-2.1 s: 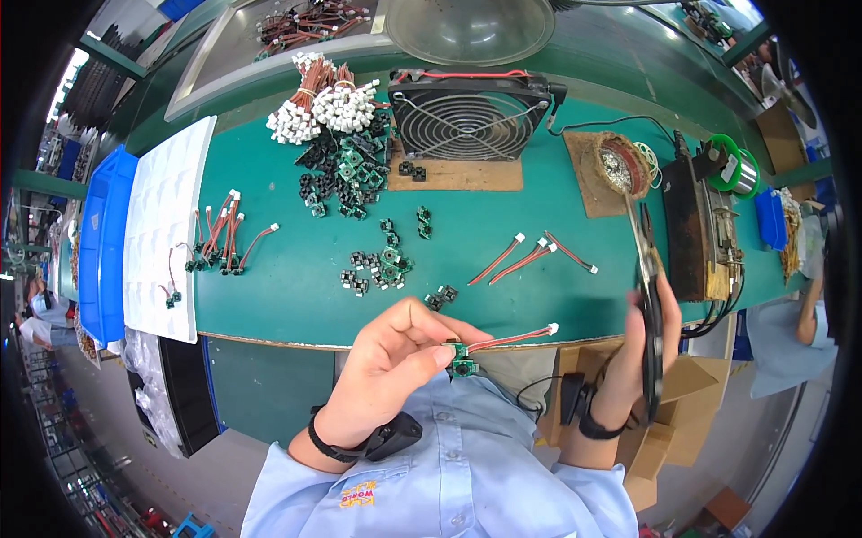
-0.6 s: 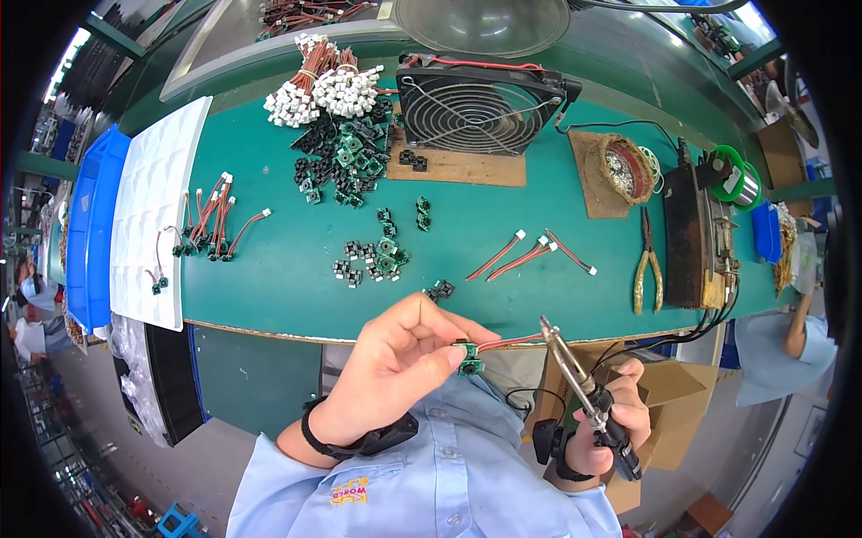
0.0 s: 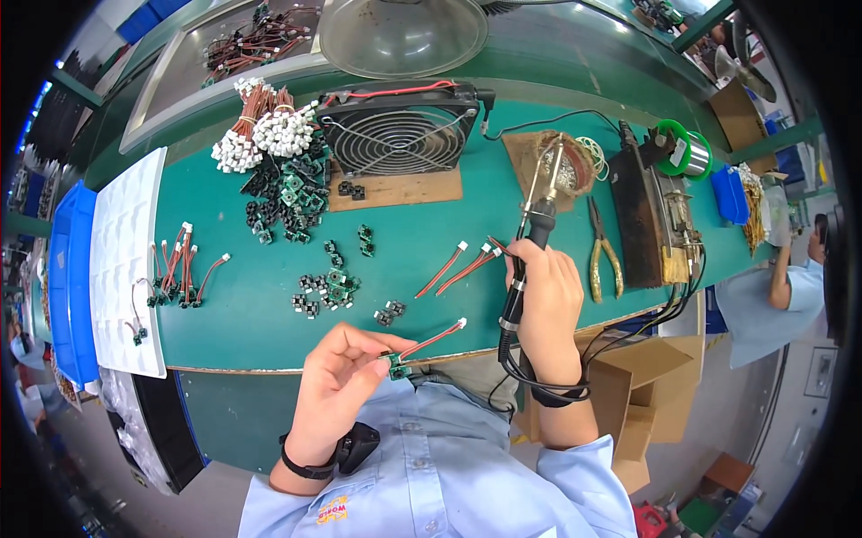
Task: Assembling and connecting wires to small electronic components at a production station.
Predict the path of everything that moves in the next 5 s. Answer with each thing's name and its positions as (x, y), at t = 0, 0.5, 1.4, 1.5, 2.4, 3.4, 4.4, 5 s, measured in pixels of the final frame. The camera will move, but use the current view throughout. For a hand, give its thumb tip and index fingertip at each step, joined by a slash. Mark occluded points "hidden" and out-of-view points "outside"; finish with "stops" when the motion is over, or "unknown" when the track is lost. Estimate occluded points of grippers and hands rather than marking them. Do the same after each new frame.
black soldering iron with solder feed tube: (537, 235) (551, 268) (536, 333) (544, 331) (533, 325) (548, 324) (532, 322) (528, 323)
small green circuit board with red leads: (397, 366) (405, 324) (407, 308) stops
red and black lead with white connector: (502, 247) (499, 298) (474, 391) (477, 391) (488, 388) (495, 387) (491, 392) (493, 403)
left hand: (384, 361)/(379, 354) (405, 337)/(398, 317) (437, 392)/(436, 388) (427, 387)/(425, 382) (448, 399)/(452, 385) (452, 398)/(453, 388) (432, 398)/(447, 390) (456, 401)/(455, 386)
right hand: (528, 266)/(526, 248) (498, 310)/(527, 292) (474, 392)/(511, 388) (487, 384)/(530, 380) (480, 385)/(519, 373) (483, 388)/(533, 371) (486, 393)/(528, 366) (479, 403)/(524, 370)

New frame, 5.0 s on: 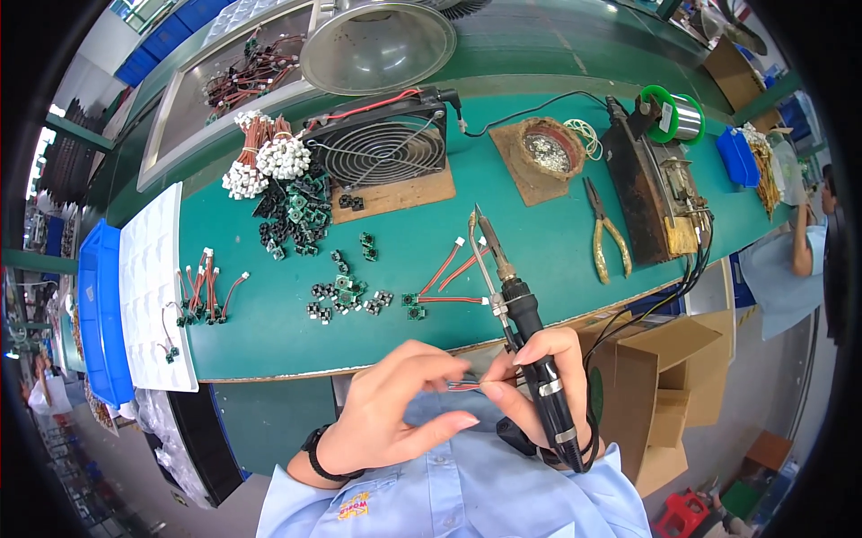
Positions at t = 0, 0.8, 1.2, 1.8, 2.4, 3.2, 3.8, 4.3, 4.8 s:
black soldering iron with solder feed tube: (521, 308) (493, 338) (495, 340) (498, 337) (542, 290) (489, 305) (461, 316) stops
small green circuit board with red leads: (414, 307) (414, 307) (414, 307) (414, 307) (410, 307) (419, 371) (411, 384) stops
red and black lead with white connector: (478, 385) (472, 380) (473, 379) (473, 381) (512, 352) (454, 386) hidden hidden hidden
left hand: (452, 388)/(451, 374) (457, 384)/(459, 375) (450, 389)/(456, 378) (452, 390)/(456, 379) (398, 320)/(393, 299) (408, 370)/(425, 347) (390, 382)/(417, 362) (394, 381)/(419, 364) (398, 386)/(420, 367)
right hand: (480, 391)/(520, 355) (486, 394)/(481, 378) (493, 395)/(484, 380) (491, 390)/(489, 378) (501, 357)/(539, 328) (456, 393)/(491, 356) (430, 406)/(464, 371) stops

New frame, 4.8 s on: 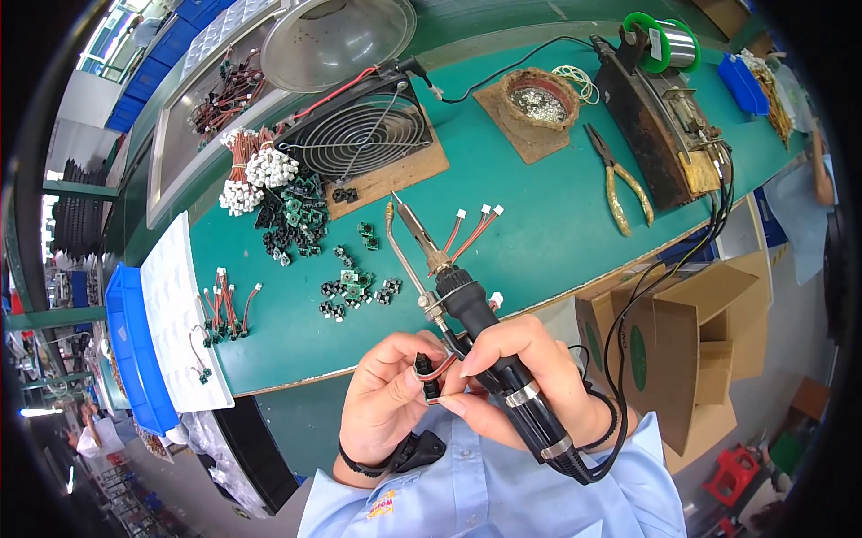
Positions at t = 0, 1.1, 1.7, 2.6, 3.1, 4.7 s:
black soldering iron with solder feed tube: (462, 297) (455, 299) (453, 299) (449, 308) (448, 307) (486, 280)
right hand: (447, 402)/(472, 363) (454, 405)/(466, 365) (455, 404)/(469, 364) (459, 407)/(464, 380) (463, 404)/(468, 380) (467, 386)/(489, 345)

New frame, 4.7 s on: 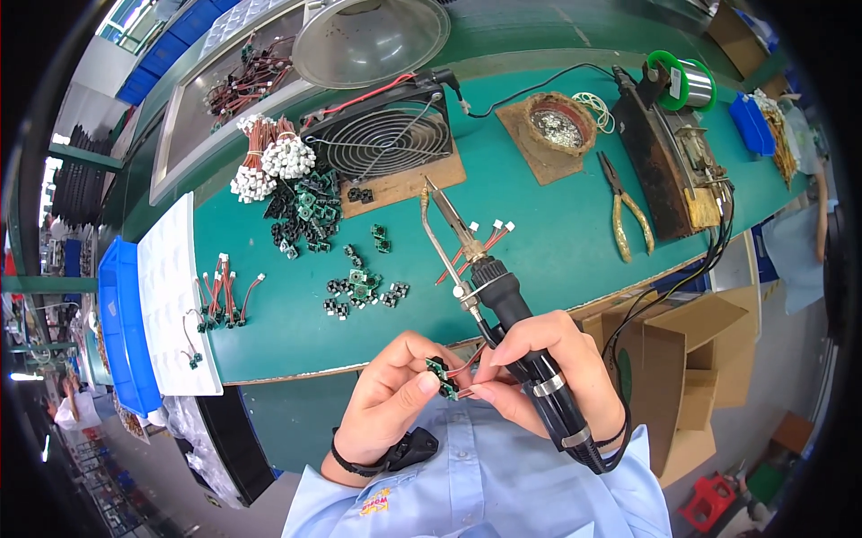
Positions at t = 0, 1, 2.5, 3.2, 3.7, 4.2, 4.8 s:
black soldering iron with solder feed tube: (500, 292) (603, 273) (518, 375) (518, 377) (520, 379) (521, 383) (536, 390)
small green circuit board with red leads: (443, 378) (416, 320) (411, 304) (412, 306) (413, 307) (410, 309) (402, 313)
red and black lead with white connector: (469, 391) (427, 279) (413, 267) (411, 270) (414, 272) (409, 270) (399, 270)
left hand: (426, 378)/(444, 369) (408, 325)/(412, 314) (410, 310)/(404, 305) (410, 312)/(402, 310) (408, 317)/(404, 317) (410, 316)/(402, 315) (402, 320)/(398, 316)
right hand: (472, 392)/(499, 353) (554, 355)/(600, 288) (511, 415)/(517, 389) (513, 418)/(516, 391) (512, 419)/(519, 392) (512, 428)/(523, 395) (525, 432)/(539, 401)

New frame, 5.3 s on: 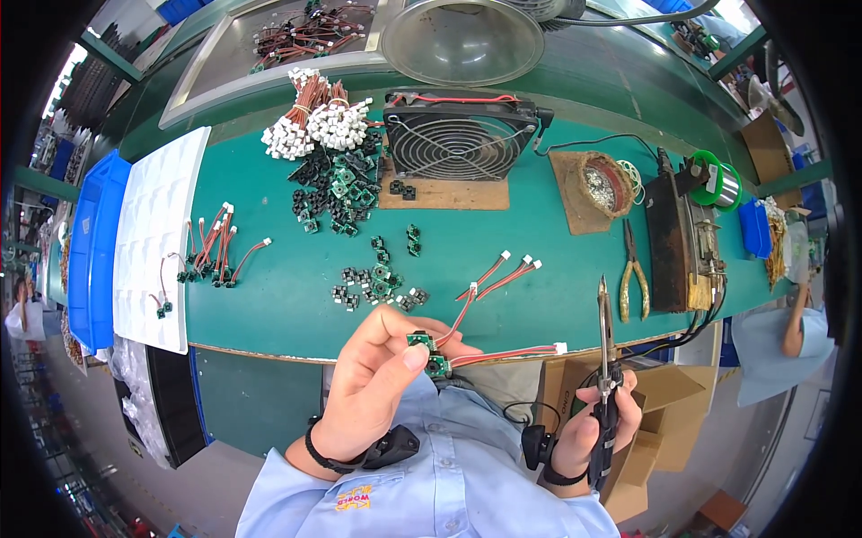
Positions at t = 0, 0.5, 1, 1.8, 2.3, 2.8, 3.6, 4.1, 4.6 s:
black soldering iron with solder feed tube: (607, 383) (605, 377) (596, 361) (607, 345) (608, 335) (608, 345) (626, 293) (559, 335) (575, 340)
small green circuit board with red leads: (428, 354) (425, 365) (255, 292) (244, 278) stops
red and black lead with white connector: (461, 317) (463, 325) (264, 263) (257, 244) stops
small green circuit board with two leads: (164, 309) (164, 309) (164, 309) (164, 309) (164, 309) (152, 304) (462, 368) (465, 397) (461, 387)
left hand: (422, 350)/(419, 345) (416, 363)/(414, 357) (255, 293)/(251, 290) (197, 253)/(187, 243) (138, 293)/(125, 286) (160, 301)/(155, 298) (457, 371)/(473, 349) (466, 400)/(485, 379) (469, 394)/(479, 375)
right hand: (582, 434)/(616, 388) (576, 430)/(614, 384) (579, 404)/(611, 364) (595, 367)/(616, 334) (592, 356)/(612, 328) (594, 364)/(615, 336) (587, 309)/(616, 283) (510, 390)/(545, 371) (511, 391)/(556, 376)

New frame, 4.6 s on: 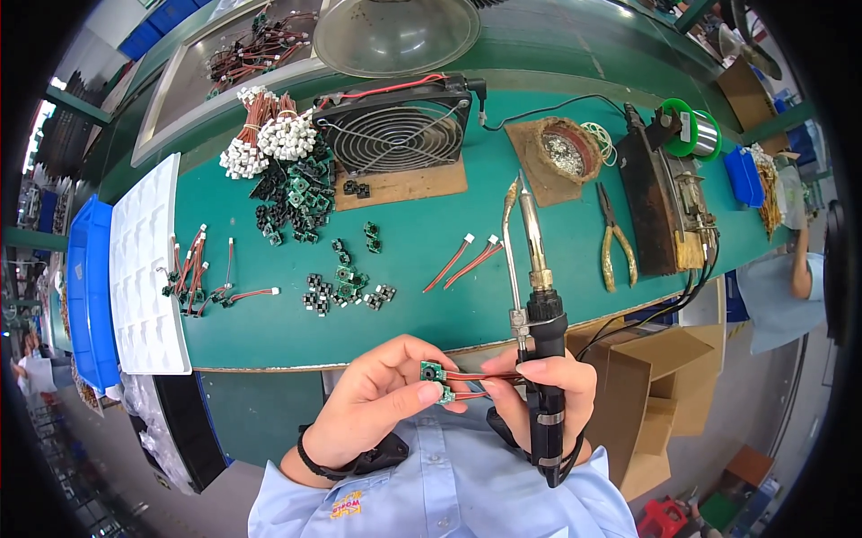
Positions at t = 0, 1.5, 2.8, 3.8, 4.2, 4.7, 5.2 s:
black soldering iron with solder feed tube: (545, 320) (520, 419) (622, 279) (524, 419) (524, 421) (626, 304) (621, 290)
small green circuit board with two leads: (436, 381) (419, 347) (412, 353) (415, 344) (415, 348) (408, 351) (405, 343)
left hand: (435, 388)/(448, 367) (408, 349)/(410, 331) (405, 355)/(414, 340) (410, 345)/(407, 330) (411, 348)/(405, 332) (405, 353)/(405, 337) (404, 350)/(406, 332)
right hand: (485, 380)/(524, 362) (512, 467)/(528, 423) (605, 304)/(632, 269) (519, 469)/(531, 423) (518, 470)/(530, 426) (599, 336)/(638, 296) (615, 328)/(637, 281)

